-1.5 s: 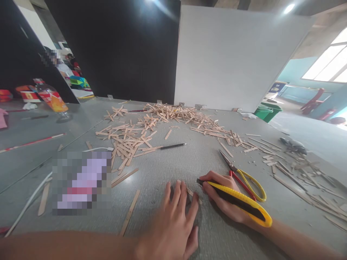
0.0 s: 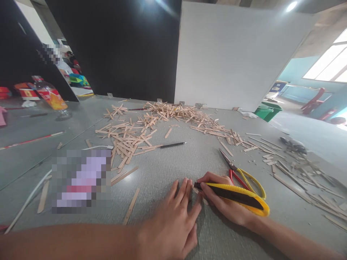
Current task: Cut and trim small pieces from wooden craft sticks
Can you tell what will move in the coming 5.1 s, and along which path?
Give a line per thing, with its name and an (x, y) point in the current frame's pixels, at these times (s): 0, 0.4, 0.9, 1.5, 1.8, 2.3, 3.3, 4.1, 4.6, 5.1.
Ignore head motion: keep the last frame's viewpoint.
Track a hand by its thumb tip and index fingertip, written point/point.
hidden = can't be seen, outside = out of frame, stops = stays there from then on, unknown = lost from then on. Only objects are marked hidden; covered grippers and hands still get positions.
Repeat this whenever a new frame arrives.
yellow and black utility knife: (234, 196) (234, 197) (233, 199) (236, 206) (237, 209) (239, 209) (235, 200) stops
left hand: (199, 228)/(202, 194) (199, 228)/(202, 194) (203, 238)/(204, 208) (206, 247)/(208, 202) (204, 242)/(208, 201) (206, 243)/(208, 201) stops
right hand: (200, 184)/(201, 191) (200, 185)/(200, 191) (200, 187)/(199, 194) (200, 190)/(199, 196) (200, 190)/(201, 198) (202, 191)/(202, 198) (201, 186)/(200, 194) stops

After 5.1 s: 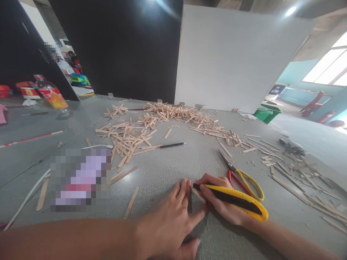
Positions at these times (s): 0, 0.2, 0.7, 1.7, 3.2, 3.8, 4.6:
yellow and black utility knife: (233, 199) (233, 199) (232, 198) (235, 203) (238, 198) (230, 185) (241, 195)
wooden craft stick: (198, 195) (199, 195) (199, 195) (198, 194) (195, 179) (193, 196) (200, 205)
left hand: (203, 244)/(208, 201) (203, 244)/(208, 201) (202, 245)/(208, 201) (203, 242)/(207, 201) (199, 234)/(203, 188) (184, 180)/(185, 174) (197, 188)/(189, 202)
right hand: (200, 185)/(200, 193) (200, 185)/(200, 193) (201, 185)/(200, 194) (202, 189)/(200, 195) (206, 179)/(201, 183) (200, 188)/(200, 193) (223, 198)/(220, 191)

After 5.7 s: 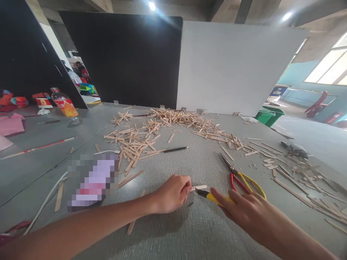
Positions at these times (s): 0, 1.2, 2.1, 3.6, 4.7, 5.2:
yellow and black utility knife: (218, 199) (219, 199) (224, 189) (219, 199) (217, 190) (216, 198)
wooden craft stick: (195, 188) (195, 187) (201, 176) (196, 184) stops
left hand: (189, 188)/(187, 196) (192, 186)/(189, 195) (199, 181)/(197, 191) (189, 188)/(187, 197) (190, 188)/(187, 197) (192, 187)/(188, 197)
right hand: (224, 199)/(211, 187) (232, 196)/(212, 185) (233, 193)/(220, 178) (227, 196)/(212, 184) (219, 194)/(210, 184) (233, 210)/(211, 191)

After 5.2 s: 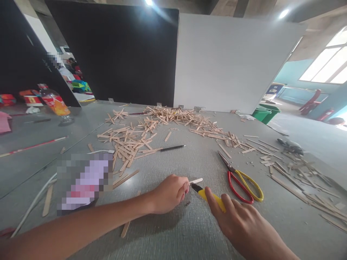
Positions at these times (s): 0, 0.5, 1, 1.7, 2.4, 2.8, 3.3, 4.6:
yellow and black utility knife: (214, 199) (210, 198) (216, 193) (220, 194) (217, 197) (220, 191) (221, 190) (225, 195)
wooden craft stick: (192, 182) (193, 170) (195, 171) (195, 175) (195, 175) (194, 176) (195, 173) (193, 191)
left hand: (189, 187)/(185, 197) (188, 174)/(187, 186) (188, 173)/(189, 185) (189, 180)/(188, 192) (190, 178)/(187, 191) (190, 176)/(186, 190) (189, 178)/(187, 190) (203, 202)/(193, 192)
right hand: (231, 210)/(209, 191) (214, 205)/(209, 183) (221, 198)/(219, 179) (226, 194)/(215, 181) (221, 201)/(210, 187) (217, 198)/(208, 188) (224, 195)/(212, 184) (223, 197)/(219, 202)

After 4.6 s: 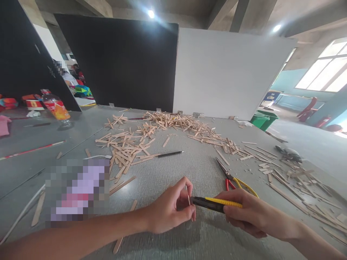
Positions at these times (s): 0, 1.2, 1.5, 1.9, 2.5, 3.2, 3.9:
yellow and black utility knife: (222, 205) (248, 180) (232, 193) (224, 204) (221, 208) (218, 210) (218, 210)
left hand: (200, 213)/(190, 201) (197, 195)/(191, 197) (187, 190)/(184, 200) (188, 196)/(186, 202) (188, 197)/(187, 204) (189, 201)/(183, 212) (190, 202)/(182, 212)
right hand: (220, 208)/(217, 213) (248, 175)/(234, 178) (230, 195)/(225, 199) (226, 208)/(212, 197) (224, 211)/(210, 200) (225, 214)/(209, 203) (226, 215)/(210, 204)

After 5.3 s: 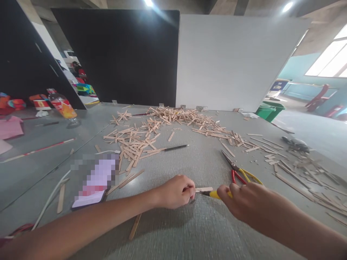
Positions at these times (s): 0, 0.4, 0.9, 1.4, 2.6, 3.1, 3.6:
yellow and black utility knife: (223, 195) (220, 196) (221, 198) (220, 202) hidden (224, 193) (224, 190)
wooden craft stick: (200, 190) (200, 190) (199, 190) (200, 190) (200, 185) (200, 185) (203, 177)
left hand: (194, 195)/(192, 203) (193, 194)/(191, 203) (193, 194)/(191, 203) (192, 193)/(190, 203) (193, 192)/(191, 201) (196, 192)/(191, 200) (201, 184)/(204, 196)
right hand: (236, 191)/(226, 195) (236, 199)/(232, 207) (233, 201)/(227, 204) (232, 201)/(229, 208) unknown

